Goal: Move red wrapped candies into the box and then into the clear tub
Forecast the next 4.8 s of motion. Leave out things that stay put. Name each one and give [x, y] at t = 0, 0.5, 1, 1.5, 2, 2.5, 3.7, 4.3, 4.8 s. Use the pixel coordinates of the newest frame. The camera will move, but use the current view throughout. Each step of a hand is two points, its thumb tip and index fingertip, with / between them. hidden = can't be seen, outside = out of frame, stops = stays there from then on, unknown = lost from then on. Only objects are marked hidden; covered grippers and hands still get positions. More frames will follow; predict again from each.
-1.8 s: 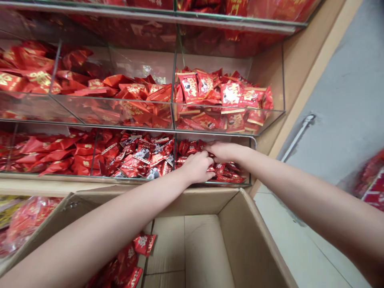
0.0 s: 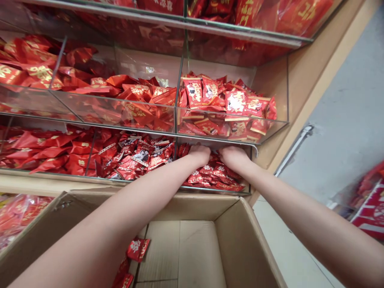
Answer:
left hand: [213, 158]/[208, 155] [204, 172]/[204, 172] [183, 212]/[188, 212] [184, 215]/[187, 215] [183, 215]/[186, 216] stops
right hand: [222, 154]/[222, 156] [220, 155]/[215, 153] [186, 149]/[188, 150] [219, 148]/[218, 147] [205, 154]/[205, 152] [192, 157]/[192, 155] [196, 147]/[197, 148] [182, 156]/[184, 157] [210, 159]/[203, 151]

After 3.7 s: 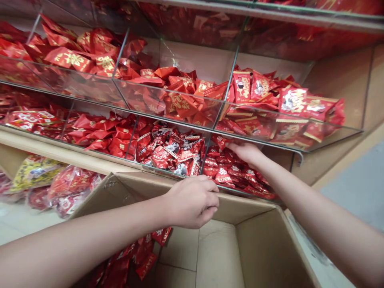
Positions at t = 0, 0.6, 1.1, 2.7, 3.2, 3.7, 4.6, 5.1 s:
right hand: [226, 143]/[226, 144] [210, 150]/[210, 152] [238, 158]/[230, 149] [238, 155]/[232, 147] unknown

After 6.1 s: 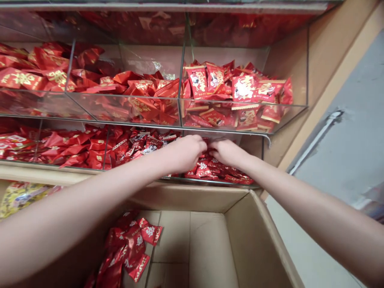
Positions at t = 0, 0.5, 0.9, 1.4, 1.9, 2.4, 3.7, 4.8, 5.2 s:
right hand: [211, 151]/[208, 150] [197, 149]/[194, 148] [200, 156]/[203, 158] [213, 157]/[214, 160] [231, 153]/[232, 156] [231, 164]/[229, 166] [204, 175]/[209, 174] [202, 172]/[208, 168] [192, 177]/[194, 171]

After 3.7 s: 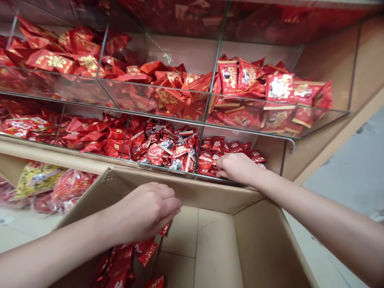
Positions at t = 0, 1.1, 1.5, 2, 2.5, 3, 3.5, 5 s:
red wrapped candy with gold lettering: [163, 229] [163, 229] [163, 229] [157, 244] [166, 226] [180, 197] [202, 161] [213, 160]
left hand: [177, 210]/[180, 211] [175, 234]/[171, 239] [155, 251]/[164, 243] [153, 250]/[170, 240] unknown
right hand: [219, 173]/[224, 172] [218, 170]/[224, 166] [209, 173]/[211, 167] [194, 239]/[196, 244] [173, 256]/[179, 237] [177, 206]/[180, 188] [209, 171]/[208, 163] [228, 166]/[228, 168]

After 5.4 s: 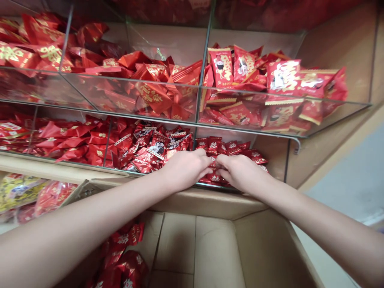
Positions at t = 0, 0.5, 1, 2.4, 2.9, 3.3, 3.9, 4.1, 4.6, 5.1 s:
red wrapped candy with gold lettering: [213, 169] [215, 169] [216, 168] [218, 167] [214, 170] [217, 174] [223, 175] [217, 179] stops
left hand: [210, 170]/[207, 166] [212, 165]/[205, 167] [211, 166]/[206, 167] [212, 165]/[206, 167] [212, 165]/[208, 166] [207, 169]/[206, 171] [214, 169]/[211, 169] [222, 179]/[217, 175] [217, 166]/[218, 168] [196, 172]/[193, 179]
right hand: [221, 170]/[222, 171] [221, 177]/[224, 184] [223, 190]/[219, 193] [231, 192]/[215, 193] [228, 192]/[225, 195] [226, 186]/[228, 192] [233, 171]/[230, 173] [241, 183]/[239, 187] [233, 175]/[235, 174] [224, 173]/[227, 176]

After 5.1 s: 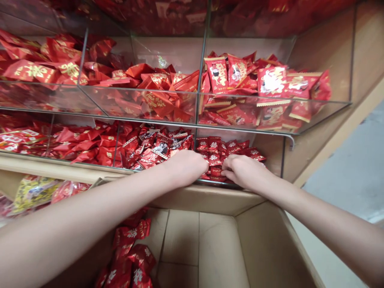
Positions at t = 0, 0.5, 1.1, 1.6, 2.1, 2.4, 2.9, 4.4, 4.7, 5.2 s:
red candy packet with white and gold emblem: hidden hidden hidden [229, 165] [239, 167] [240, 165] [247, 159] [243, 164] [238, 164] [243, 164]
left hand: [197, 169]/[195, 176] [200, 167]/[199, 170] [197, 168]/[195, 173] [205, 171]/[197, 174] [223, 167]/[216, 169] [227, 163]/[221, 164] [224, 170]/[219, 168] [236, 171]/[232, 172] [231, 172]/[228, 176] [241, 180]/[236, 180]
right hand: [224, 171]/[227, 173] [221, 173]/[222, 176] [221, 175]/[218, 176] [242, 176]/[239, 179] [246, 166]/[250, 167] [242, 158]/[241, 154] [251, 158]/[258, 159] [252, 174]/[246, 170] [249, 173]/[246, 170] [256, 174]/[253, 179]

